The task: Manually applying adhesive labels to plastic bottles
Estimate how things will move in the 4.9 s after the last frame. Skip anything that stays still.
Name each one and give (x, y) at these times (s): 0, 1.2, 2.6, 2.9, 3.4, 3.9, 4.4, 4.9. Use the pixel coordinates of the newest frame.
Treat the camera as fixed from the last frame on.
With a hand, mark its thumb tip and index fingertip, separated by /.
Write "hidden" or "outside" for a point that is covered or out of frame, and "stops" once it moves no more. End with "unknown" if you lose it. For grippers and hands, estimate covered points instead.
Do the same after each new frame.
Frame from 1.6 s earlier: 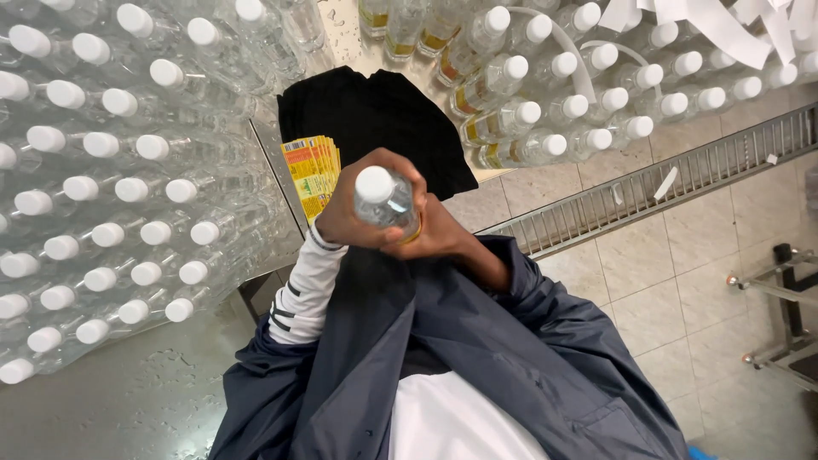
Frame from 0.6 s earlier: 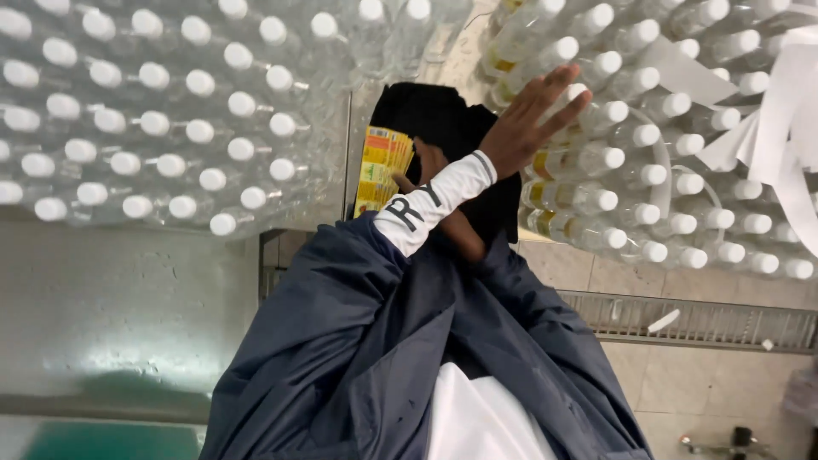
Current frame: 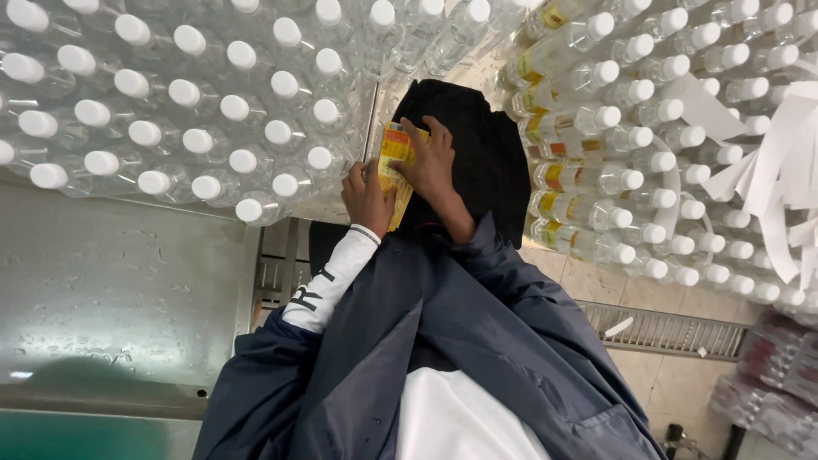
clear plastic bottle with white cap: (455, 38) (510, 123) (496, 178) (463, 171) (471, 173) stops
stack of yellow labels: (396, 169) (399, 180) (409, 177) (410, 179) (412, 171) (423, 174) stops
yellow adhesive label: hidden hidden hidden hidden (436, 200) (473, 186) (459, 219) (478, 207)
left hand: (393, 190)/(376, 164) (389, 210)/(375, 210) (405, 204)/(390, 205) (407, 205)/(393, 202) (431, 214)/(422, 205) (470, 233)/(475, 195) (424, 205)/(461, 199) (453, 214)/(450, 208)
right hand: (391, 167)/(403, 120) (499, 130)/(530, 111) (477, 199)/(523, 173) (450, 191)/(485, 174) (468, 195)/(473, 179) (469, 199)/(481, 187) (454, 237)/(468, 219) (467, 226)/(493, 201)

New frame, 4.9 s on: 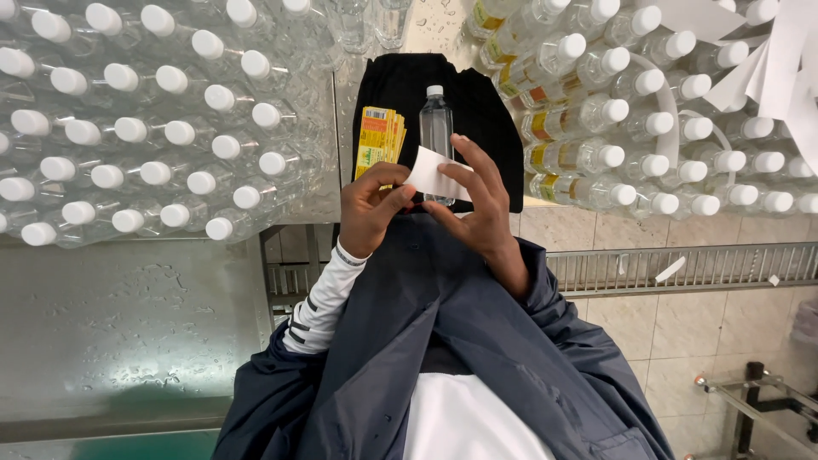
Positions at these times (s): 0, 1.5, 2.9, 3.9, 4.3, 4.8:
yellow adhesive label: (435, 175) (387, 161) (384, 166) (405, 134) (405, 137) (378, 132)
white backing paper strip: hidden hidden (442, 186) (691, 99) hidden hidden
left hand: (413, 187)/(410, 182) (412, 187)/(410, 187) (437, 183)/(436, 178) (339, 155)/(338, 149) (396, 150)/(397, 150) (409, 169)/(408, 169)
right hand: (425, 198)/(445, 165) (425, 183)/(419, 170) (440, 193)/(439, 174) (792, 117)/(777, 118) (602, 147)/(620, 135) (418, 181)/(424, 170)

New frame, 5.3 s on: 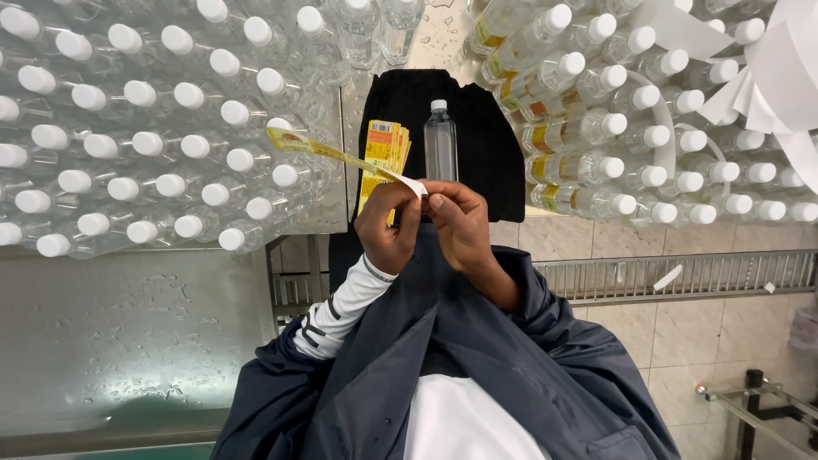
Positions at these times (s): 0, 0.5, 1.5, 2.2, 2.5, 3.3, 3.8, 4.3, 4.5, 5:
yellow adhesive label: (348, 158) (362, 143) (457, 152) (418, 208) (403, 200) (447, 184) (441, 188) stops
left hand: (417, 192)/(416, 196) (413, 198)/(418, 202) (395, 192)/(398, 196) (387, 222)/(388, 215) (371, 190)/(372, 192) (416, 204)/(407, 191) (415, 192)/(412, 188) stops

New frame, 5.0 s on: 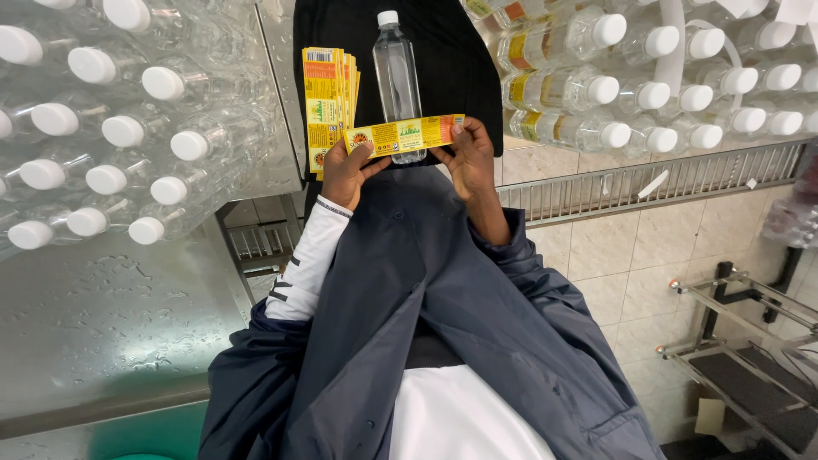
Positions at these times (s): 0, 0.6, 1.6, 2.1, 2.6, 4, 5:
clear plastic bottle with white cap: (399, 87) (399, 87) (399, 87) (401, 87) (444, 76) (418, 179) (509, 61)
yellow adhesive label: (404, 135) (403, 134) (377, 141) (388, 137) (378, 92) (442, 221) hidden
left hand: (372, 144)/(371, 133) (371, 142)/(369, 132) (367, 143)/(369, 133) (364, 139)/(363, 132) (428, 149)/(391, 101) (433, 216)/(456, 158) (544, 71)/(533, 16)
right hand: (455, 126)/(459, 124) (453, 124)/(457, 124) (388, 113)/(392, 132) (372, 80)/(414, 42) (411, 63)/(490, 45) (400, 233)/(407, 182) (408, 148)/(427, 99)

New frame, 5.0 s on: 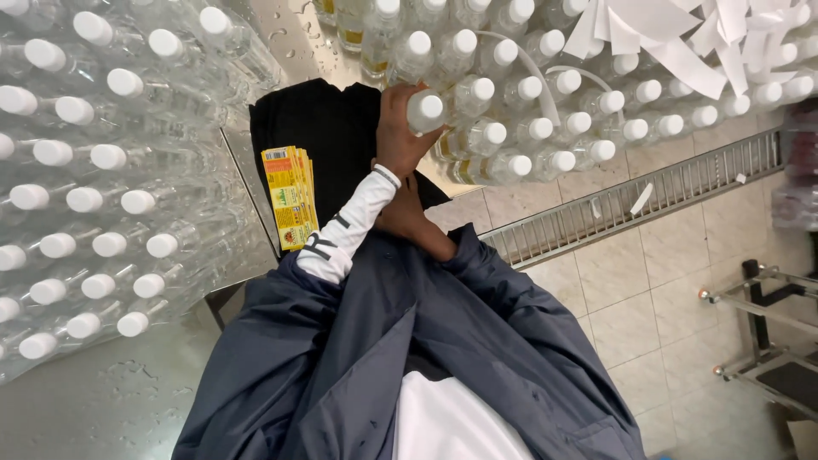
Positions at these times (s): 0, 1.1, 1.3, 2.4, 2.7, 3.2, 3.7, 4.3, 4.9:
clear plastic bottle with white cap: (189, 240) (189, 240) (189, 240) (189, 240) (189, 240) (186, 247) (301, 193) (268, 193) (317, 168)
stack of yellow labels: (291, 197) (292, 198) (285, 200) (259, 213) stops
black cloth: (335, 156) (326, 158) (320, 155) (316, 166) stops
left hand: (447, 126)/(423, 88) (314, 236)/(307, 217) (319, 242)/(300, 220) (363, 235)/(353, 200) (329, 245)/(327, 230) (269, 287)/(268, 278) (282, 275)/(280, 261) (282, 251)/(256, 237) (261, 238)/(255, 243)
right hand: (362, 210)/(371, 166) (264, 162)/(259, 123) (253, 170)/(248, 127) (340, 181)/(354, 143) (318, 188)/(332, 149) (208, 256)/(197, 217) (306, 206)/(325, 170) (279, 241)/(271, 207) (318, 203)/(343, 157)

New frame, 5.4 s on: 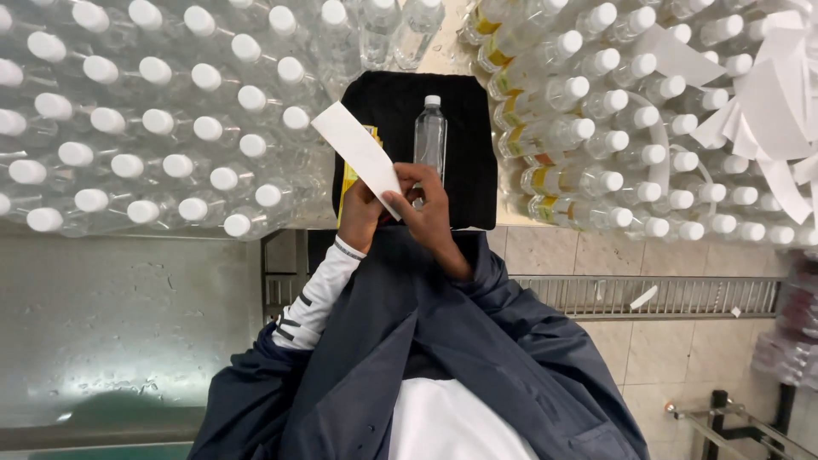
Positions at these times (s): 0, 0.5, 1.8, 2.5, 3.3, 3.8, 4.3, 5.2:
yellow adhesive label: (359, 153) (390, 141) (362, 153) (414, 176) (437, 198) (415, 214) (416, 201) (412, 201)
white backing paper strip: hidden hidden (406, 196) (548, 171) hidden hidden hidden hidden
left hand: (394, 187)/(389, 174) (399, 192)/(399, 190) (406, 193)/(402, 198) (354, 180)/(356, 181) (408, 195)/(402, 193) (406, 204)/(405, 198) (402, 192)/(402, 188) (399, 194)/(398, 191)
right hand: (386, 193)/(397, 168) (418, 180)/(429, 169) (413, 193)/(413, 186) (626, 173)/(620, 174) (667, 172)/(686, 150) (412, 208)/(413, 192) (421, 196)/(416, 178) (420, 194)/(412, 178)

